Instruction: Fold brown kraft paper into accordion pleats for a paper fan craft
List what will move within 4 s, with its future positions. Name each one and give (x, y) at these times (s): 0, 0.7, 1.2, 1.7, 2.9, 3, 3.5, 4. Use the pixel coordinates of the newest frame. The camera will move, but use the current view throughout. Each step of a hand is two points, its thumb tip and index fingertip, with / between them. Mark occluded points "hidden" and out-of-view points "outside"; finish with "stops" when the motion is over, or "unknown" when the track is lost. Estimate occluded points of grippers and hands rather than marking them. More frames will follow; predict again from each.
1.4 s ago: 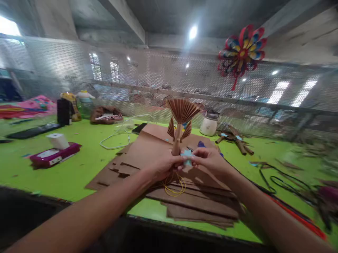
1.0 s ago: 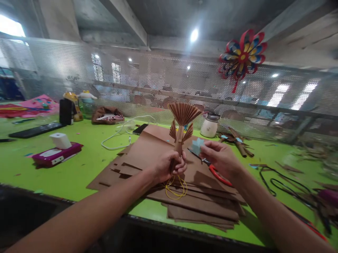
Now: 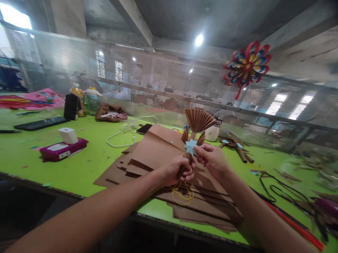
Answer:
left hand: (189, 169)/(193, 167) (189, 170)/(193, 168) (190, 171)/(194, 167) (192, 152)/(194, 168) (189, 150)/(194, 169) (190, 150)/(194, 169) (189, 152)/(194, 169) (190, 155)/(194, 170)

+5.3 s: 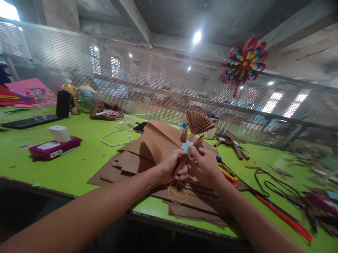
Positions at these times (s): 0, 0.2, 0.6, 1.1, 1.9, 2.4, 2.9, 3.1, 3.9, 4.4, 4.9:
brown pleated paper fan craft: (192, 138) (192, 138) (193, 138) (190, 136) (192, 136) (191, 136) (191, 136) (191, 136) (182, 131) (190, 133) (194, 134)
light blue paper star: (187, 147) (186, 148) (188, 148) (186, 146) (188, 147) (188, 147) (187, 147) (187, 147) (181, 139) (188, 140) (186, 140)
left hand: (187, 154)/(190, 167) (186, 154)/(190, 167) (187, 154)/(191, 168) (186, 158)/(189, 164) (186, 160)/(190, 165) (186, 160)/(189, 167) (187, 161)/(190, 166) (187, 160)/(190, 166) (179, 147)/(185, 152) (184, 144)/(184, 152) (190, 150)/(184, 152)
right hand: (189, 147)/(191, 160) (191, 145)/(192, 159) (191, 144)/(193, 158) (191, 147)/(190, 159) (192, 148)/(193, 157) (190, 149)/(191, 158) (191, 148)/(192, 158) (193, 147)/(192, 157) (199, 145)/(197, 154) (192, 149)/(190, 152) (188, 151)/(185, 157)

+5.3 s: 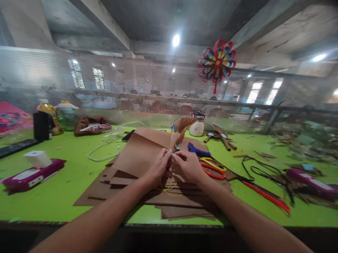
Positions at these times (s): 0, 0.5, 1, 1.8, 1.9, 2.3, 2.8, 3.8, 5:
brown pleated paper fan craft: (178, 138) (168, 138) (168, 137) (169, 135) (170, 135) (170, 136) (170, 136) (170, 136) (165, 135)
blue hot glue gun: (196, 150) (195, 151) (198, 142) (188, 142) (188, 142) (188, 143) (188, 143) (187, 144) (186, 157)
left hand: (173, 150)/(171, 158) (168, 147)/(169, 154) (167, 148)/(169, 155) (167, 149)/(170, 156) (167, 149)/(170, 156) (168, 149)/(170, 156) (168, 149)/(171, 156) (167, 149)/(170, 156) (164, 147)/(167, 154)
right hand: (173, 155)/(171, 159) (200, 150)/(198, 150) (202, 148)/(198, 143) (190, 148)/(191, 154) (190, 148)/(191, 154) (190, 149)/(193, 156) (190, 149)/(193, 156) (190, 150)/(193, 155) (196, 161)/(187, 152)

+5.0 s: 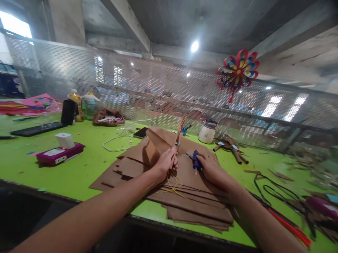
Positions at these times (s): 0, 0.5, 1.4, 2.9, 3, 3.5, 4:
brown pleated paper fan craft: (178, 136) (181, 137) (197, 148) (189, 144) stops
blue hot glue gun: (197, 161) (213, 168) stops
left hand: (176, 148)/(178, 155) (177, 148)/(179, 155) (190, 160)/(188, 169) (187, 157)/(184, 166) stops
right hand: (205, 167)/(196, 156) (211, 163)/(209, 153) (205, 146)/(204, 149) (190, 163)/(185, 158) stops

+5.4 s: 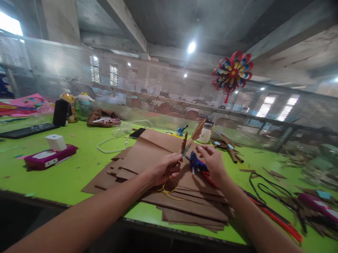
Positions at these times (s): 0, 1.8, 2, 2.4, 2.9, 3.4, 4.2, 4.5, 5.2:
brown pleated paper fan craft: (190, 143) (178, 137) (173, 134) (171, 130) (175, 132) stops
light blue paper star: hidden (174, 140) (169, 139) (167, 135) (171, 138) (174, 140) (174, 141) (174, 141) (172, 139)
blue hot glue gun: (196, 162) (196, 161) (196, 161) (218, 138) (202, 146) (202, 145) (203, 145) (203, 145) (201, 154)
left hand: (181, 156)/(182, 162) (179, 151)/(175, 152) (177, 150)/(174, 152) (172, 145)/(174, 146) (174, 149)/(178, 150) (178, 152)/(179, 153) stops
right hand: (199, 148)/(196, 148) (204, 169)/(199, 165) (203, 166)/(199, 161) (217, 146)/(208, 146) (204, 152)/(198, 157) (203, 153)/(197, 157) (204, 153)/(203, 160) (203, 153)/(203, 161) (203, 161)/(200, 156)

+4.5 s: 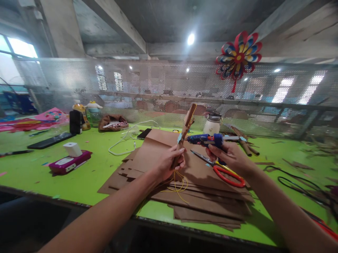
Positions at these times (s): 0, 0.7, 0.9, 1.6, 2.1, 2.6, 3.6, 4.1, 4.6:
brown pleated paper fan craft: (184, 131) (182, 130) (183, 132) (199, 138) (197, 140) (198, 140) (194, 138) stops
light blue paper star: (180, 138) (177, 136) (179, 138) (191, 146) (191, 146) (192, 146) (188, 146) stops
blue hot glue gun: (209, 141) (209, 150) (208, 156) (211, 164) stops
left hand: (184, 150)/(186, 151) (183, 148)/(184, 150) (184, 149)/(185, 152) (194, 160)/(192, 160) (194, 159)/(193, 160) (195, 161)/(193, 161) (193, 160)/(191, 161) (194, 164)/(194, 159) (193, 164)/(195, 158)
right hand: (211, 148)/(211, 157) (212, 156)/(209, 151) (216, 163)/(211, 157) (211, 139)/(208, 140) (201, 149)/(199, 147) (202, 147)/(202, 145) (195, 159)/(188, 156) stops

